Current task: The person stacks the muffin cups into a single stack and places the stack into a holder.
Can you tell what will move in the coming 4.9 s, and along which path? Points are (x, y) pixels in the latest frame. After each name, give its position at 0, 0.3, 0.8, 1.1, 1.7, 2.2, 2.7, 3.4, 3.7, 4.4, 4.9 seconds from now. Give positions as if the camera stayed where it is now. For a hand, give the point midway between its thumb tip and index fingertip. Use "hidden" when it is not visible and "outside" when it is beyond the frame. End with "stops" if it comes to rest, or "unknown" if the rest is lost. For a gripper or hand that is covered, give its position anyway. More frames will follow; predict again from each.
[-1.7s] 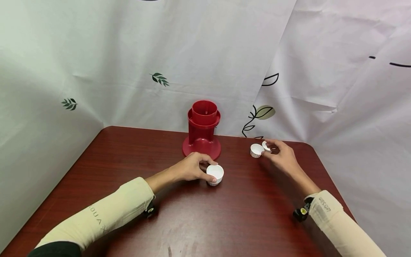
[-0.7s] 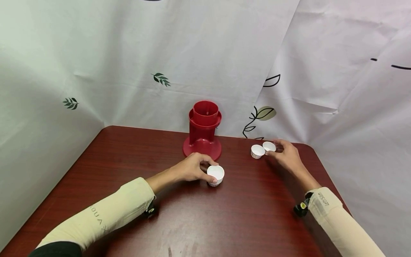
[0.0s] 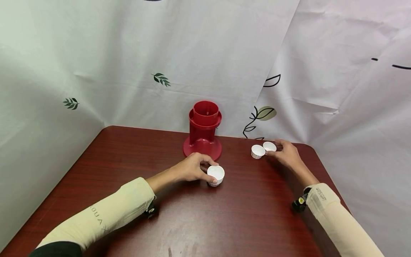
white paper muffin cup: (270, 148) (270, 148) (270, 148) (270, 147) (274, 143) (276, 140) (271, 139) (264, 140) (259, 141) (247, 145) (238, 151)
right hand: (270, 146) (269, 147) (269, 147) (269, 147) (274, 144) (276, 140) (271, 139) (263, 139) (258, 140) (246, 146) (236, 152)

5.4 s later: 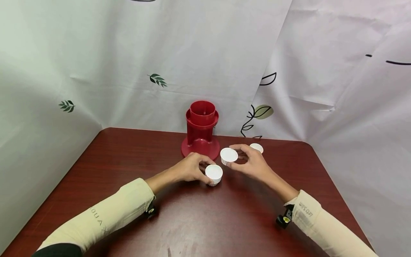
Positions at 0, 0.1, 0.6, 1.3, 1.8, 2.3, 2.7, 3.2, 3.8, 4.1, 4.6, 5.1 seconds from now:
white paper muffin cup: (229, 156) (227, 158) (222, 162) (216, 166) (215, 170) (214, 172) stops
right hand: (226, 157) (225, 159) (219, 164) (213, 168) (212, 171) (213, 172) (218, 166) (228, 157) (238, 150) (241, 148) (246, 145) (252, 145)

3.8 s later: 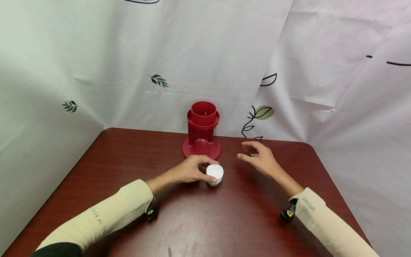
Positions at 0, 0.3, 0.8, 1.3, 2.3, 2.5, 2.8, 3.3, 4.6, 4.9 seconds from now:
white paper muffin cup: (255, 153) (255, 153) (255, 153) (255, 153) (256, 150) (256, 150) (255, 150) (255, 149) (244, 149) (240, 150)
right hand: (238, 150) (242, 148) (247, 146) (252, 145) (254, 150) (253, 149) (253, 150) (253, 148) (241, 148) (237, 150)

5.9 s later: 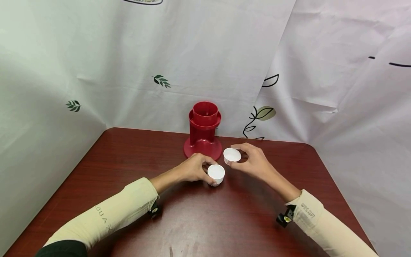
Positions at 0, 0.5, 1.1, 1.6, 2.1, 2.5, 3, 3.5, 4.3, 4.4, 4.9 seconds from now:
white paper muffin cup: (216, 177) (216, 177) (216, 178) (215, 179) (216, 179) (215, 179) (216, 178) (215, 178) (215, 177) (215, 177) (215, 166)
white paper muffin cup: (216, 173) (216, 173) (215, 174) (215, 176) (216, 176) (215, 176) (216, 176) (215, 176) (215, 175) (215, 175) (215, 164)
white paper muffin cup: (232, 156) (228, 160) (222, 164) (219, 168) (217, 172) (216, 172) (216, 173) (215, 173) (215, 173) (215, 173) (215, 162)
left hand: (215, 179) (215, 179) (214, 180) (213, 180) (214, 179) (215, 174) (211, 174) (210, 176) (210, 176) (210, 176) (209, 165)
right hand: (228, 157) (223, 161) (217, 165) (214, 168) (216, 170) (219, 169) (216, 173) (216, 175) (214, 175) (214, 175) (214, 164)

